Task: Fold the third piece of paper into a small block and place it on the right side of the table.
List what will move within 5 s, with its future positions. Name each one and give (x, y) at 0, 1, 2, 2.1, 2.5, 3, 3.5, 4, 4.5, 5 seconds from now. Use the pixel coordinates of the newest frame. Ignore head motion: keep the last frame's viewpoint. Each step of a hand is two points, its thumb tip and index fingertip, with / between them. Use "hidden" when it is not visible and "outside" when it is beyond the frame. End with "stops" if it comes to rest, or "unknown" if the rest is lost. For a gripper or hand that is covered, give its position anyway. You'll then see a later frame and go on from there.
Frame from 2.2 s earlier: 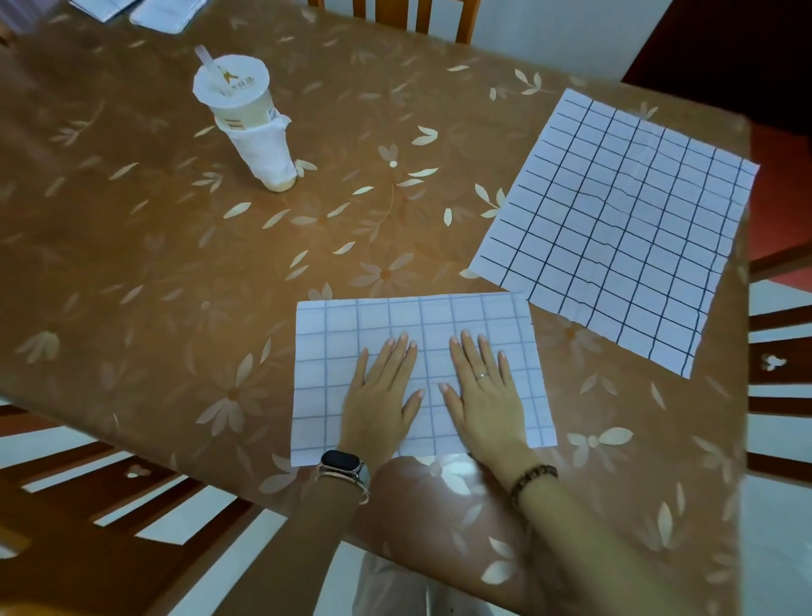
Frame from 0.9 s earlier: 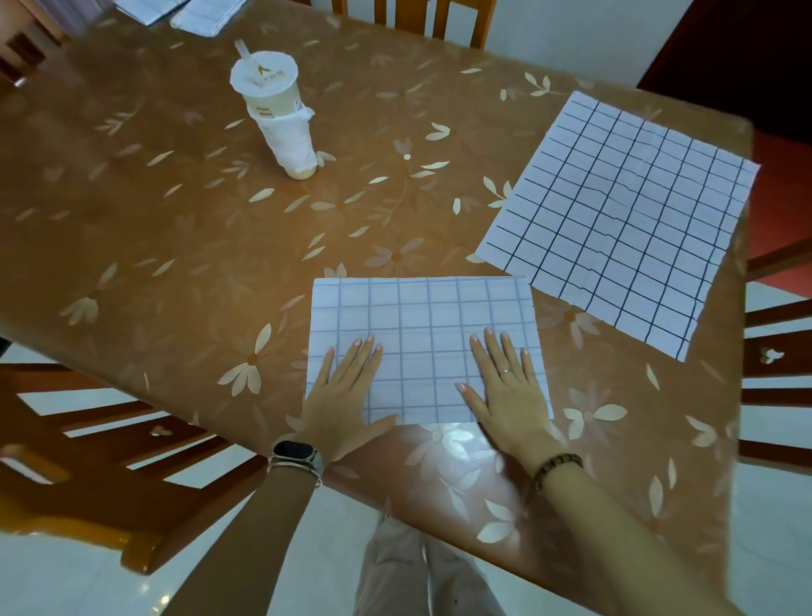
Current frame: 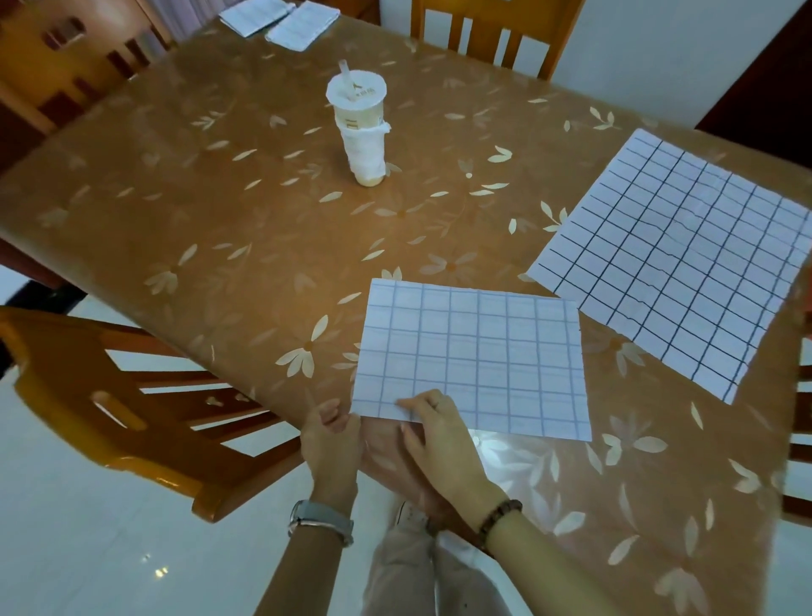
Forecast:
white sheet with blue checks: (472, 358) (487, 358) (531, 368) stops
left hand: (353, 417)/(335, 401) (408, 383)/(397, 379) (526, 400)/(534, 382) (507, 396)/(511, 364) (504, 409)/(495, 367) (507, 414)/(499, 367) (511, 360)/(492, 324) (509, 396)/(491, 348) (499, 423)/(488, 368) (472, 433)/(484, 421)
right hand: (408, 423)/(399, 399) (463, 392)/(471, 370) (569, 377)/(586, 395) (575, 377)/(597, 390) (580, 373)/(587, 385) (585, 370)/(595, 363) (519, 360)/(529, 330) (529, 384)/(538, 344) (525, 410)/(536, 370) (576, 448)/(562, 438)

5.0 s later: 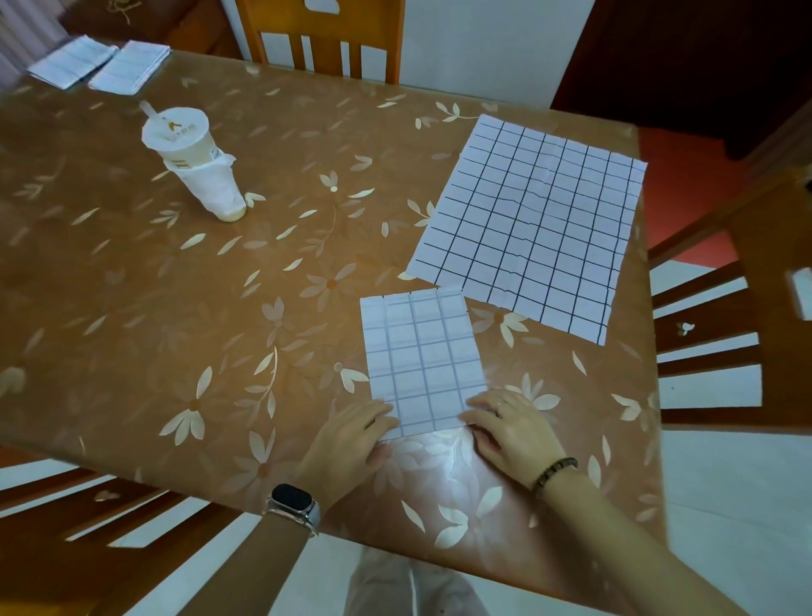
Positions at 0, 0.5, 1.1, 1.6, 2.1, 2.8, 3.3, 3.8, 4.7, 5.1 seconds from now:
left hand: (380, 441)/(391, 425) (377, 430)/(390, 414) (388, 411)/(389, 408) (382, 390)/(378, 389) (368, 361)/(368, 375) (364, 352)/(359, 369) (386, 371)/(397, 347) (411, 376)/(409, 343) (399, 359)/(387, 332) (391, 341)/(383, 327)
right hand: (477, 425)/(465, 419) (472, 422)/(465, 409) (470, 394)/(468, 396) (475, 386)/(475, 378) (468, 346)/(476, 355) (467, 335)/(473, 344) (464, 334)/(475, 330) (417, 363)/(421, 329) (441, 365)/(446, 326) (477, 383)/(479, 375)

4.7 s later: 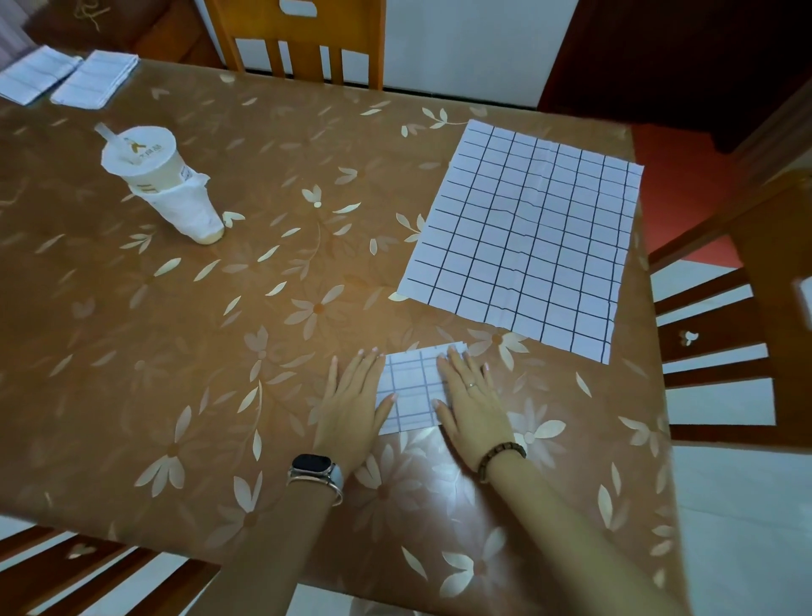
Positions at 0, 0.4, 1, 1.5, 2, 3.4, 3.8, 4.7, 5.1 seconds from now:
white sheet with blue checks: (414, 389) (420, 392) (416, 418) (414, 422) (416, 428) outside outside outside outside
left hand: (393, 390)/(379, 359) (384, 371)/(375, 354) (380, 405)/(373, 414) (380, 417)/(373, 428) (380, 423)/(375, 421) outside outside outside outside
right hand: (438, 394)/(442, 352) (477, 415)/(478, 405) (446, 429)/(445, 428) (435, 418)/(439, 416) (439, 417)/(435, 408) outside outside outside outside

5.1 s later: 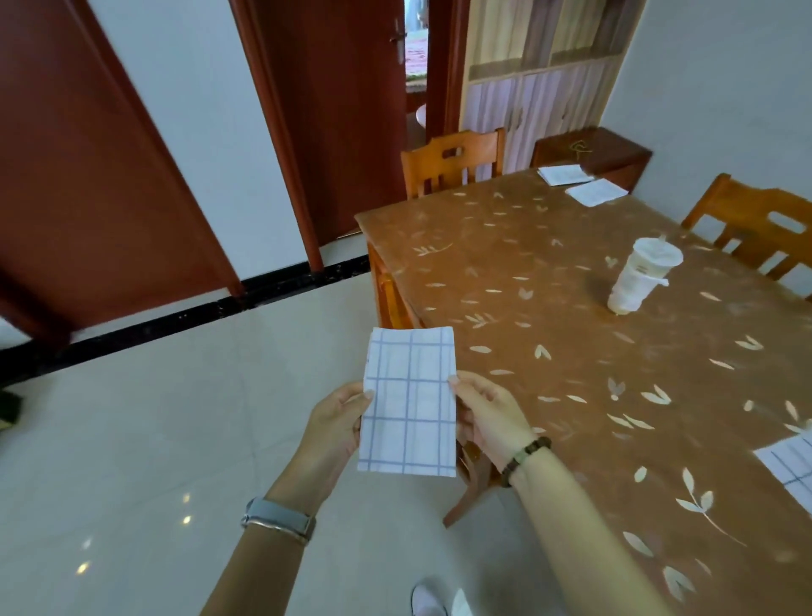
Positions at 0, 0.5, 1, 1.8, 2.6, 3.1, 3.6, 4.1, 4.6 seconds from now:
white sheet with blue checks: (409, 400) (381, 359) (324, 309) (242, 253) (246, 182) (266, 157) (269, 127) (283, 119) (323, 105)
left hand: (371, 392)/(382, 390) (342, 361)/(356, 356) (290, 306)/(304, 304) (212, 249)/(224, 246) (222, 179)/(233, 178) (249, 153)/(257, 151) (252, 121)/(260, 123) (269, 111)/(275, 110) (312, 100)/(318, 99)
right hand: (451, 380)/(436, 378) (414, 334)/(402, 337) (354, 289)/(345, 293) (268, 237)/(260, 238) (267, 172)/(259, 171) (285, 150)/(279, 147) (285, 121)/(281, 122) (300, 116)/(297, 117) (339, 102)/(335, 100)

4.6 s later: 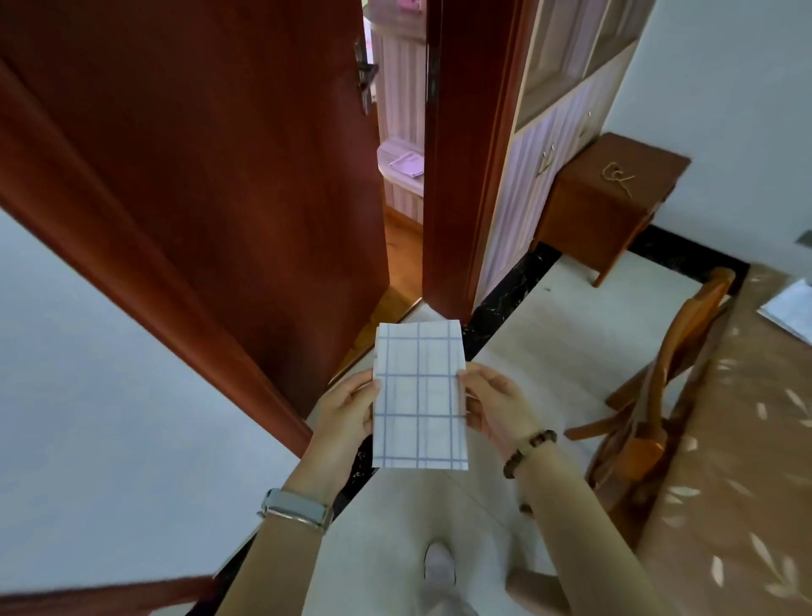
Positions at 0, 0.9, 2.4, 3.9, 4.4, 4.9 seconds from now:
white sheet with blue checks: (420, 394) (517, 268) (671, 190) (802, 146) outside outside
left hand: (379, 383)/(390, 373) (496, 244)/(504, 238) (657, 169)/(666, 169) (795, 132)/(807, 130) outside outside
right hand: (460, 372)/(448, 373) (550, 264)/(543, 262) (704, 187)/(695, 184) outside outside outside

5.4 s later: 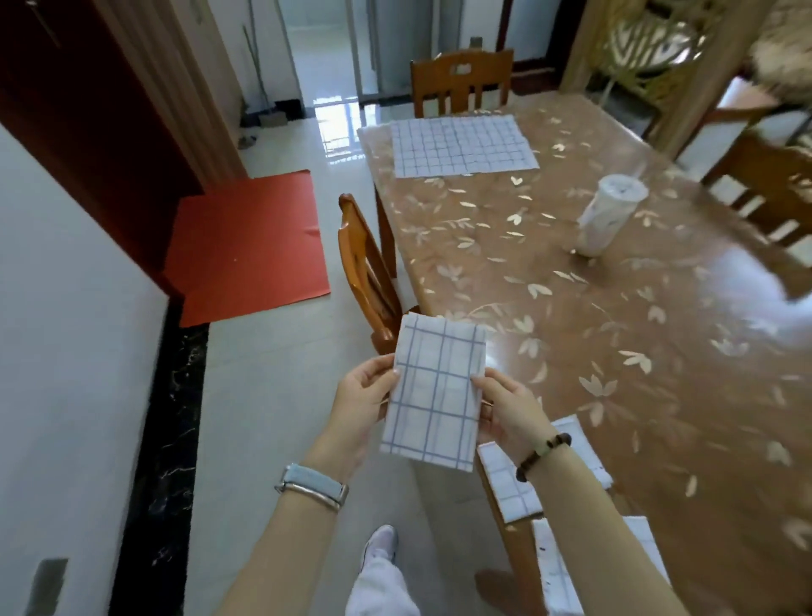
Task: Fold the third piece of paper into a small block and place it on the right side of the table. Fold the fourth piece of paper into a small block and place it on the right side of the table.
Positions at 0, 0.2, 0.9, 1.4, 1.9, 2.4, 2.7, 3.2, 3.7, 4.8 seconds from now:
white sheet with blue checks: (434, 390) (454, 367) (500, 374) (507, 386) (510, 388) (498, 384) (498, 384) (498, 384) (498, 384) hidden
left hand: (398, 372)/(404, 361) (427, 341)/(434, 334) (487, 344)/(498, 344) (495, 358)/(505, 356) (491, 357)/(497, 348) (469, 264)/(480, 265) (395, 211)/(417, 210) (240, 183)/(262, 181) (122, 165)/(148, 160) (184, 51)/(202, 49)
right hand: (471, 379)/(457, 377) (493, 368)/(483, 362) (537, 397)/(538, 394) (530, 411)/(538, 408) (541, 413)/(546, 411) (579, 327)/(566, 322) (532, 253)/(517, 251) (364, 193)/(359, 193) (273, 158)/(273, 158) (300, 60)/(296, 60)

